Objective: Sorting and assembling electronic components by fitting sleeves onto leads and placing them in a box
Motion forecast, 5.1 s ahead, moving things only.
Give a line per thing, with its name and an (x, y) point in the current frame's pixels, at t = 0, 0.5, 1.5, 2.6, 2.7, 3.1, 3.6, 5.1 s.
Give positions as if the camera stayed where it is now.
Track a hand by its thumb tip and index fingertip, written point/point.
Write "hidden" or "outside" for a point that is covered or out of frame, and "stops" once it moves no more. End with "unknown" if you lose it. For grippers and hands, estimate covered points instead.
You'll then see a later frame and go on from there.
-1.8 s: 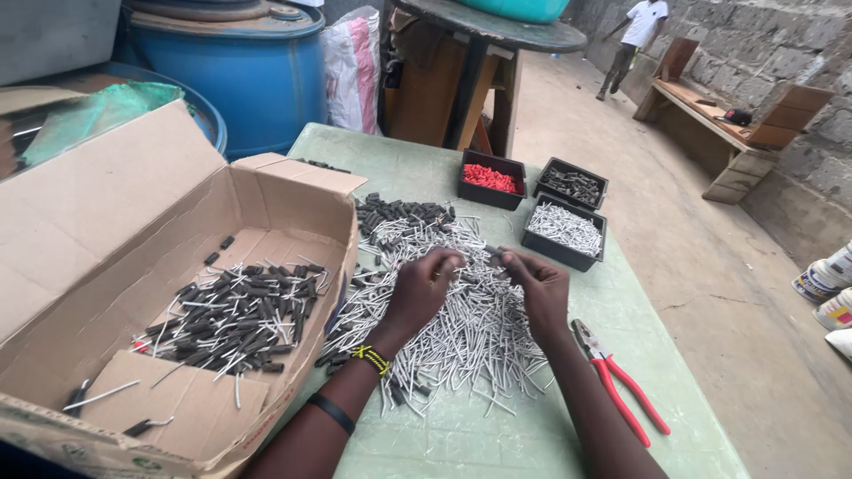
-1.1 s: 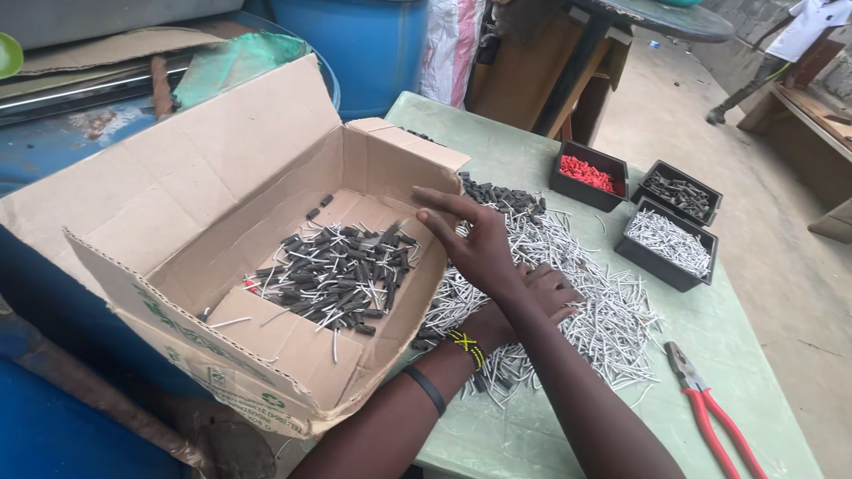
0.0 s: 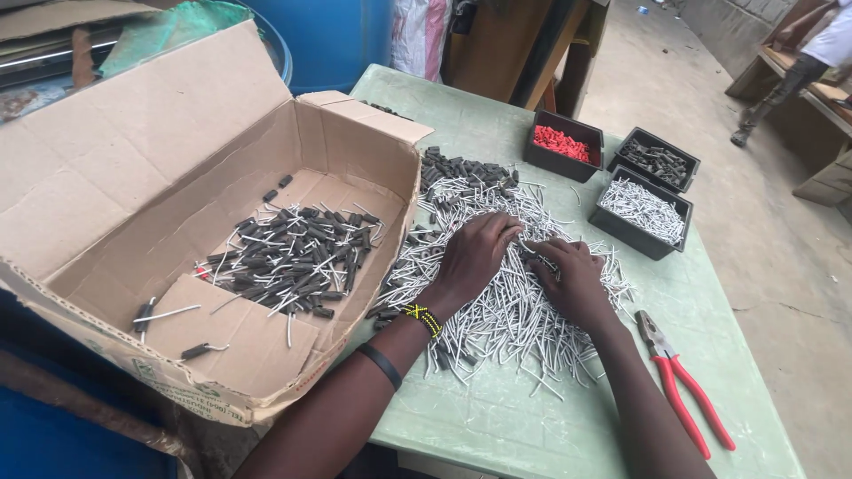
black sleeve: (531, 261) (555, 233) (540, 237) (537, 238) (535, 237) (560, 224) (377, 157) hidden
white wire lead: (522, 245) (524, 217) (519, 223) (530, 227) (535, 230) (555, 215) (359, 151) hidden
left hand: (519, 229)/(519, 230) (510, 215)/(509, 207) (507, 206)/(516, 215) (521, 211)/(527, 218) (531, 220)/(534, 224) (535, 234)/(536, 233) (527, 271)/(520, 267) (540, 240)/(543, 226)
right hand: (530, 266)/(524, 249) (556, 237)/(553, 223) (538, 243)/(543, 230) (540, 241)/(541, 231) (539, 240)/(540, 229) (563, 226)/(560, 216) (392, 161)/(382, 129) (606, 236)/(610, 232)

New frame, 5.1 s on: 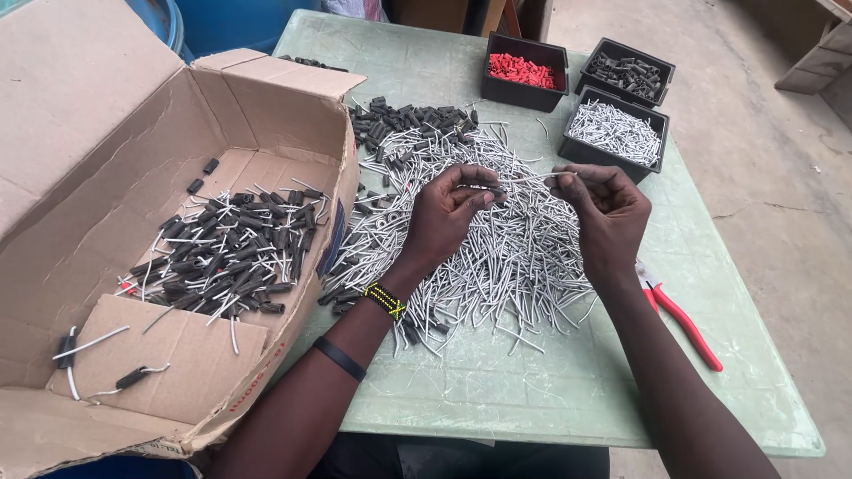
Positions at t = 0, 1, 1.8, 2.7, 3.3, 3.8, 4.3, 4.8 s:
black sleeve: (494, 193) (517, 183) hidden hidden hidden hidden hidden hidden
white wire lead: (555, 174) (526, 190) hidden hidden hidden hidden hidden hidden
left hand: (494, 193)/(495, 175) (480, 176)/(478, 167) (472, 218)/(475, 220) (491, 223)/(492, 224) (487, 227)/(497, 222) (491, 227)/(508, 219) (494, 228)/(510, 218) (465, 164)/(463, 162)
right hand: (564, 176)/(568, 171) (526, 189)/(530, 185) (376, 106)/(377, 100) (375, 219)/(374, 210) (531, 188)/(542, 186) (526, 197)/(529, 195) (526, 197)/(526, 195) (529, 198)/(539, 186)

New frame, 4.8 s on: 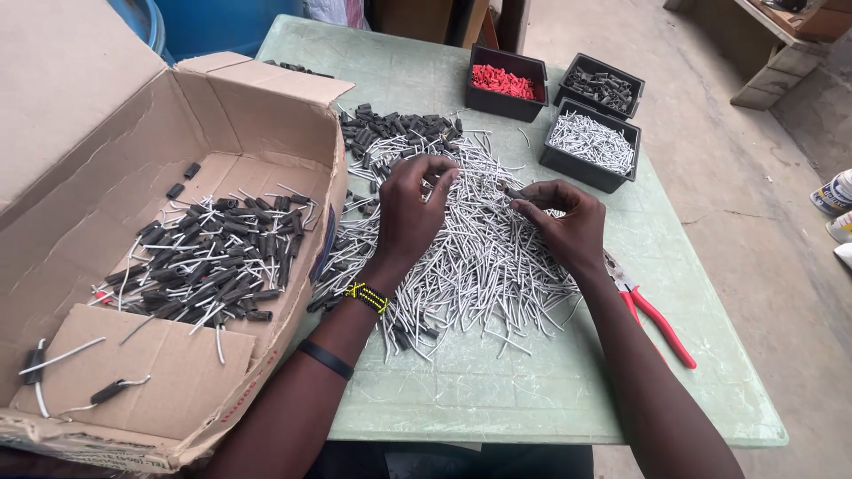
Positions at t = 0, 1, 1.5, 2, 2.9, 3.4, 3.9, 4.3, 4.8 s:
black sleeve: (513, 194) (502, 197) (489, 155) hidden hidden hidden hidden hidden hidden
white wire lead: (453, 176) (486, 196) (496, 165) hidden hidden hidden hidden hidden hidden
white wire lead: hidden hidden hidden hidden hidden (512, 201) (526, 180) (511, 185) (509, 185)
black sleeve: hidden hidden hidden hidden hidden hidden (445, 168) (474, 186) (473, 188)
left hand: (454, 170)/(452, 169) (477, 194)/(479, 190) (465, 203)/(475, 201) (465, 230)/(461, 233) (414, 174)/(430, 153) (400, 184)/(407, 172) (456, 177)/(452, 163) (487, 190)/(487, 179) (486, 190)/(485, 180)
right hand: (515, 204)/(525, 193) (501, 207)/(513, 192) (484, 167)/(495, 150) (263, 156)/(244, 117) (504, 216)/(497, 209) (515, 210)/(513, 200) (534, 186)/(531, 179) stops

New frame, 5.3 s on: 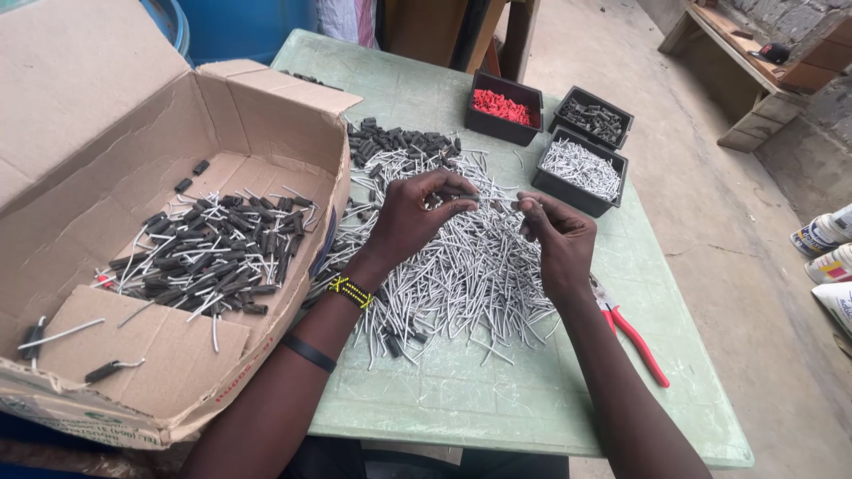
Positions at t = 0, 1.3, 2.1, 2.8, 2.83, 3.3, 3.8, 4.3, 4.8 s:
white wire lead: (505, 200) (489, 214) (507, 202) (502, 200) (502, 201) (496, 200) (489, 201) (488, 207) (500, 186)
black sleeve: hidden hidden hidden (438, 187) (438, 187) (463, 199) (463, 205) (472, 207) (492, 177)
left hand: (479, 203)/(476, 189) (480, 209)/(482, 206) (399, 193)/(412, 174) (435, 191)/(438, 180) (440, 192)/(442, 180) (465, 199)/(465, 189) (470, 207)/(468, 197) (469, 209)/(471, 201) (450, 206)/(457, 198)
right hand: (521, 202)/(522, 195) (495, 220)/(495, 210) (516, 203)/(513, 197) (511, 207)/(510, 195) (511, 207)/(511, 195) (512, 206)/(513, 193) (507, 208)/(508, 195) (498, 211)/(497, 198) (499, 183)/(501, 175)

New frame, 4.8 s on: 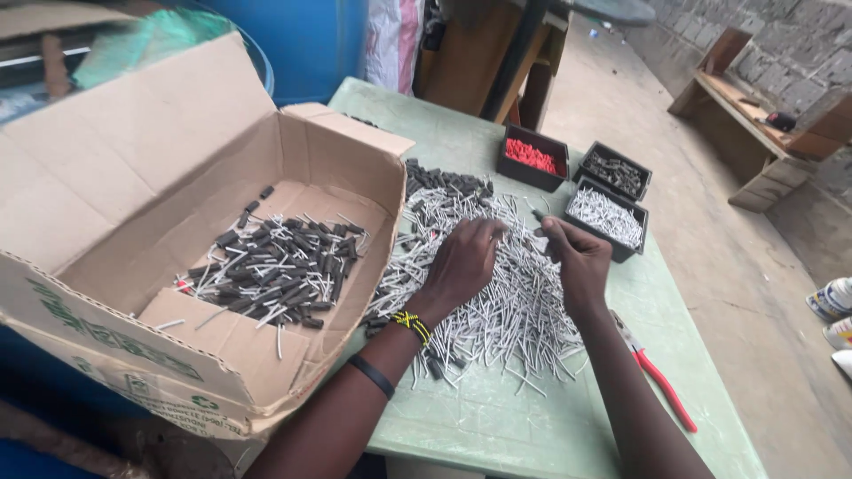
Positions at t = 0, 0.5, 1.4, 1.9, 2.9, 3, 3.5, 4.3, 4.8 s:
black sleeve: hidden hidden (512, 235) (506, 238) (517, 243) (517, 248) (519, 250) (398, 162) hidden
white wire lead: hidden hidden (525, 245) (522, 256) (529, 250) (536, 255) (530, 250) (381, 153) hidden
left hand: (497, 238)/(504, 232) (427, 232)/(426, 239) (513, 241)/(518, 224) (512, 239)/(505, 226) (523, 242)/(519, 229) (523, 242)/(519, 231) (520, 240)/(512, 225) (485, 248)/(487, 244) (495, 263)/(486, 254)
right hand: (545, 221)/(546, 214) (393, 167)/(390, 159) (516, 260)/(520, 238) (519, 264)/(524, 248) (521, 257)/(533, 243) (521, 259)/(536, 249) (524, 255)/(535, 246) (404, 177)/(416, 157) (485, 238)/(480, 226)

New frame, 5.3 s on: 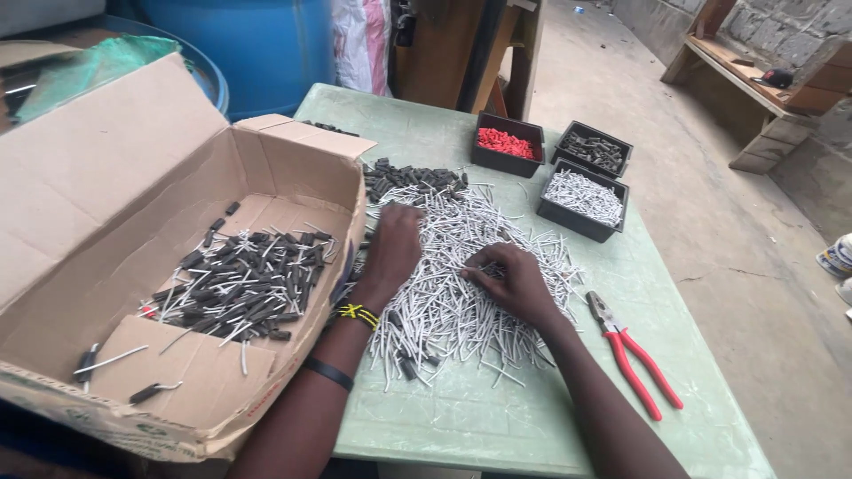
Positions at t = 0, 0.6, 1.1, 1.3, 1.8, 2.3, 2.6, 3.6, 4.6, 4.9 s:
black sleeve: hidden hidden hidden (446, 221) (477, 238) (476, 235) (469, 238) (464, 235) (462, 230) (459, 227)
white wire lead: (466, 269) (470, 258) (478, 248) (482, 244) (487, 243) (485, 247) (487, 245) hidden hidden hidden
left hand: (416, 221)/(425, 215) (406, 233)/(417, 219) (412, 225)/(419, 214) (455, 224)/(452, 212) (481, 232)/(481, 231) (477, 235)/(475, 224) (474, 237)/(471, 228) (470, 236)/(468, 227) (467, 224)/(464, 218) (464, 222)/(462, 218)
right hand: (463, 274)/(469, 270) (470, 262)/(473, 259) (477, 253)/(480, 246) (483, 248)/(486, 240) (485, 248)/(489, 234) (481, 263)/(485, 233) (489, 255)/(490, 237) (474, 274)/(467, 264) (492, 245)/(486, 235) (498, 240)/(497, 232)

